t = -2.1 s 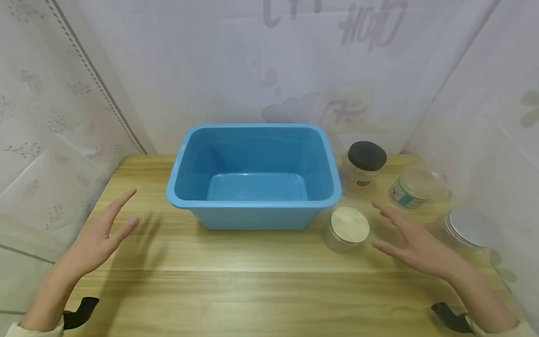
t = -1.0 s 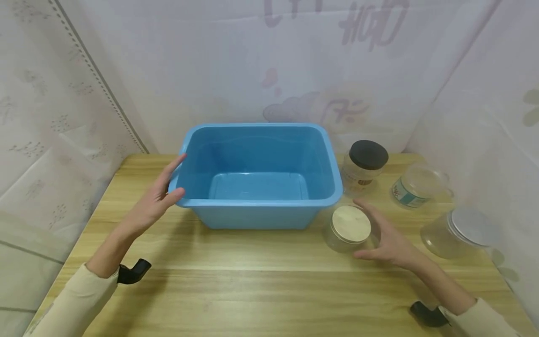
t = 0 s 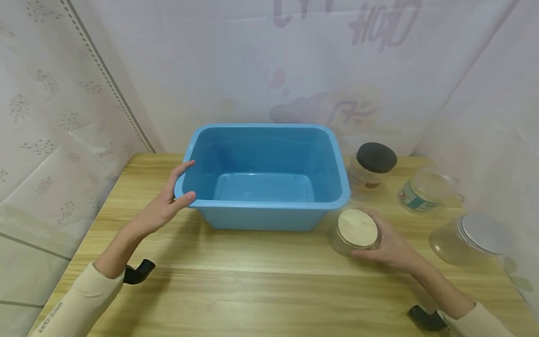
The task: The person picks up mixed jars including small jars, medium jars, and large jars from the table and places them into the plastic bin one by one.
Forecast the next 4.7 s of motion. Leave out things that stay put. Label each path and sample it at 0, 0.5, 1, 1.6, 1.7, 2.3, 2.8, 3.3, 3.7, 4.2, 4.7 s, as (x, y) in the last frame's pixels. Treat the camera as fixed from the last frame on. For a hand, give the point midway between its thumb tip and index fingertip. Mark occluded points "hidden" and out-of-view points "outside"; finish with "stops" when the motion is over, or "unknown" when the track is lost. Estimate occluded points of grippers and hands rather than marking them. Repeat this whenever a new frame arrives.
clear jar with gold lid: (354, 233) (352, 232) (352, 230) (356, 232) (358, 231) (363, 231) (370, 228) (376, 225) (379, 219) (386, 210) (389, 202)
right hand: (363, 232) (362, 232) (361, 229) (365, 228) (367, 229) (374, 229) (381, 226) (389, 221) (393, 216) (400, 209) (403, 201)

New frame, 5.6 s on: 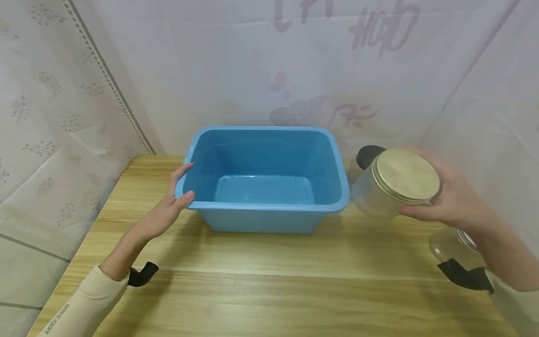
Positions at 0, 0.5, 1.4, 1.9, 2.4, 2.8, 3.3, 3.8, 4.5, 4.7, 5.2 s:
clear jar with gold lid: (395, 183) (394, 177) (383, 168) (373, 164) (359, 161) (342, 162) (334, 162) (323, 162) (308, 159) (307, 159) (300, 160)
right hand: (409, 184) (408, 177) (398, 165) (386, 159) (369, 158) (352, 160) (343, 159) (331, 159) (315, 156) (313, 158) (307, 158)

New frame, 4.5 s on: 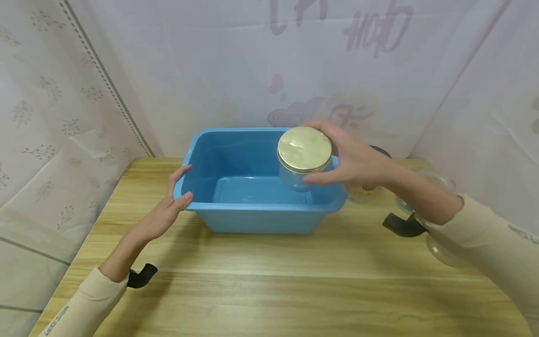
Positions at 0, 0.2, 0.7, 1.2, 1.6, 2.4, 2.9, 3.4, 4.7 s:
clear jar with gold lid: (304, 159) (303, 159) (297, 160) (276, 159) (263, 154) (238, 160) (232, 152) (226, 164) (221, 182)
right hand: (311, 156) (309, 158) (303, 158) (282, 155) (269, 149) (244, 155) (237, 148) (233, 161) (231, 180)

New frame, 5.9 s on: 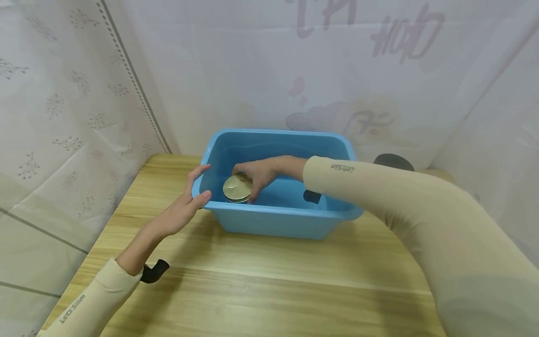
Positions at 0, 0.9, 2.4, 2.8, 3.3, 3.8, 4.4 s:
right hand: (248, 190) (261, 170) (317, 159) (341, 146) (385, 142) (431, 152) (456, 169)

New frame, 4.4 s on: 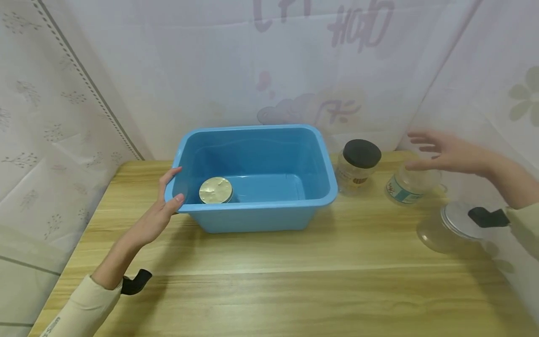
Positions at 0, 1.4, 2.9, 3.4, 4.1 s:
right hand: (422, 148) (466, 180) (475, 209) (481, 215) (471, 221)

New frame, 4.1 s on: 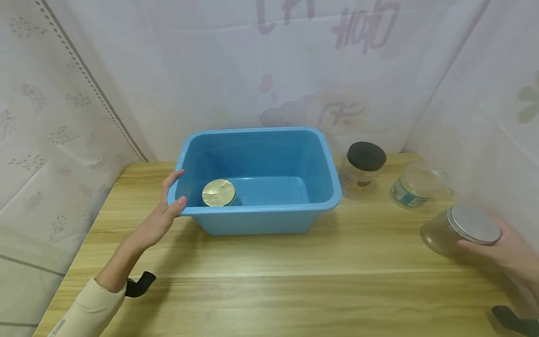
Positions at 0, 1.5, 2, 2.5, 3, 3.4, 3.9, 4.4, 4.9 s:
clear jar with silver lid: (460, 231) (463, 220) (468, 206) (465, 197) (472, 184) (467, 174) (456, 167) (445, 161) (434, 159)
right hand: (476, 225) (485, 209) (488, 196) (484, 187) (490, 173) (485, 164) (472, 156) (463, 148) (450, 144)

